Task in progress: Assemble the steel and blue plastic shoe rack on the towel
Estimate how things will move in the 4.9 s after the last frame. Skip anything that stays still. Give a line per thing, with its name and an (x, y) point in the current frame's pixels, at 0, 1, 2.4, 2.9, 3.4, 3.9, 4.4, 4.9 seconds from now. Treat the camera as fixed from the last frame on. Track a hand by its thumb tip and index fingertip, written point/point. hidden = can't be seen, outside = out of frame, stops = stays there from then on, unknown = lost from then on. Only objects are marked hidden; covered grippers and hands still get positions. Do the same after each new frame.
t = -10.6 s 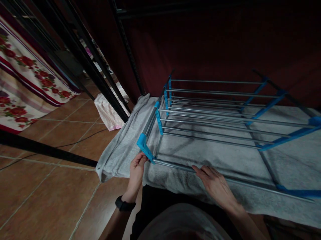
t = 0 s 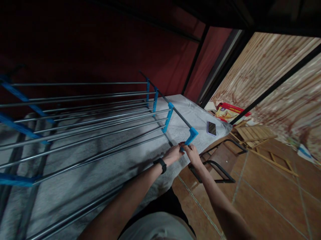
steel rod: hidden (119, 190) (127, 189) (122, 188) (127, 184) stops
right hand: (183, 144)/(179, 146) (167, 173)/(162, 167) (157, 179)/(153, 174) (180, 165)/(181, 160) (181, 159)/(178, 154) stops

